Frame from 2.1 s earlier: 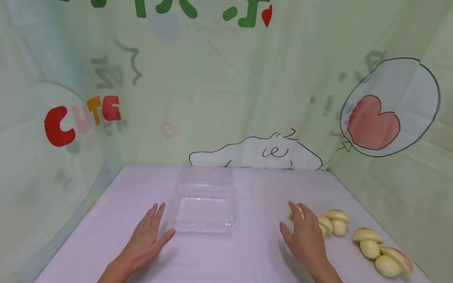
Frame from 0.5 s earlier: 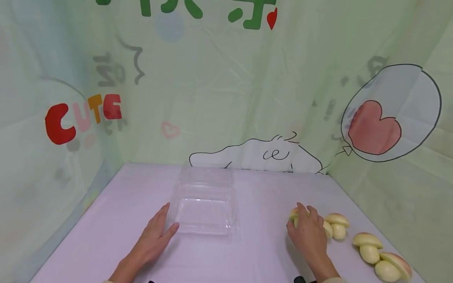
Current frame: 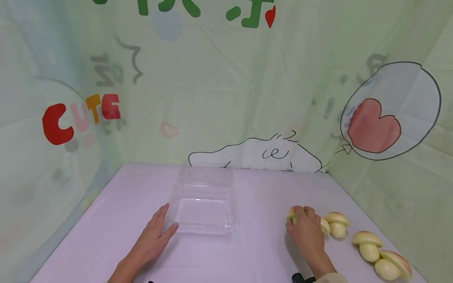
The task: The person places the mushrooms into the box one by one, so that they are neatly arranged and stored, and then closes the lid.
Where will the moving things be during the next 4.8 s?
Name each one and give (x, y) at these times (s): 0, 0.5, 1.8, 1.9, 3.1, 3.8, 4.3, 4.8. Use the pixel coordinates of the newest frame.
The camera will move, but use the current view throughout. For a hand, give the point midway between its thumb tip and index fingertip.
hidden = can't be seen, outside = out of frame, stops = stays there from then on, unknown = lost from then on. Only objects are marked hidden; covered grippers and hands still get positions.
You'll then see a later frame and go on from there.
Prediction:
pale yellow mushroom with reddish cap: (297, 215) (295, 216) (291, 215) (291, 215) (285, 207) (276, 203) (271, 201) (263, 199)
right hand: (302, 215) (301, 215) (301, 214) (301, 214) (296, 207) (288, 202) (282, 200) (273, 198)

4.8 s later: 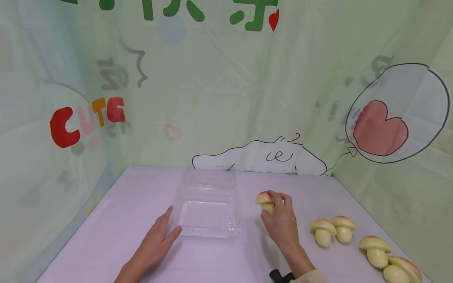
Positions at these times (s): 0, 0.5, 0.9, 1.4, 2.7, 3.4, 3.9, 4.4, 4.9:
pale yellow mushroom with reddish cap: (267, 202) (258, 199) (248, 199) (241, 198) (222, 201) (213, 200) (208, 201) (202, 198) (199, 197)
right hand: (277, 201) (269, 199) (259, 198) (252, 197) (233, 201) (224, 200) (219, 200) (212, 197) (210, 197)

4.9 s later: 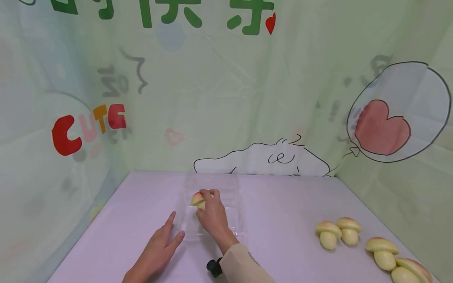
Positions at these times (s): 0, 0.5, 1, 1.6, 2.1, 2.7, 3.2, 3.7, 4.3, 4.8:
right hand: (212, 201) (210, 202) (207, 202) (206, 205) (206, 203) (206, 203) (205, 204) (205, 202) (203, 197) (202, 193)

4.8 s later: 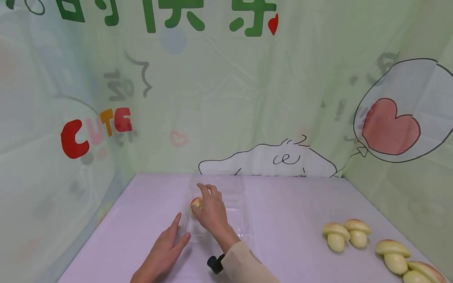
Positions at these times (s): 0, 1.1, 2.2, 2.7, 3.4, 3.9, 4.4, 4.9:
right hand: (206, 194) (217, 199) (230, 198) (239, 196) (255, 194) (262, 195) (269, 196) (276, 198)

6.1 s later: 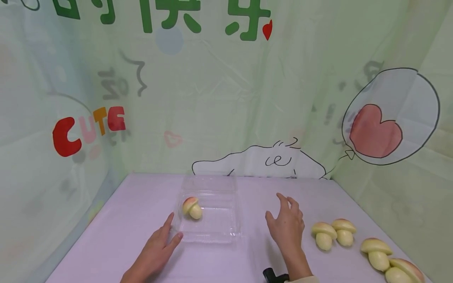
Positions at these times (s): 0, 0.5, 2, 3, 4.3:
pale yellow mushroom with reddish cap: (324, 236) (324, 236) (324, 236) (324, 234) (321, 224)
right hand: (285, 203) (296, 205) (333, 221) (335, 228) (332, 220)

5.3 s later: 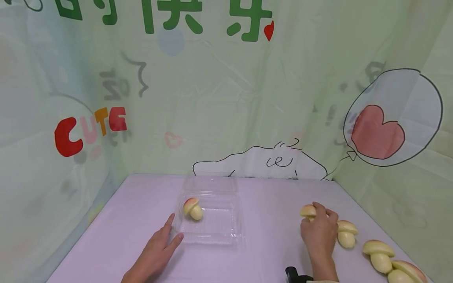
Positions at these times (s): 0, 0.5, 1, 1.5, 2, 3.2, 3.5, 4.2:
pale yellow mushroom with reddish cap: (311, 215) (301, 210) (292, 205) (285, 204) (276, 201) (260, 197) (254, 196) (244, 196)
right hand: (322, 212) (313, 207) (304, 203) (297, 201) (288, 198) (271, 194) (265, 193) (254, 193)

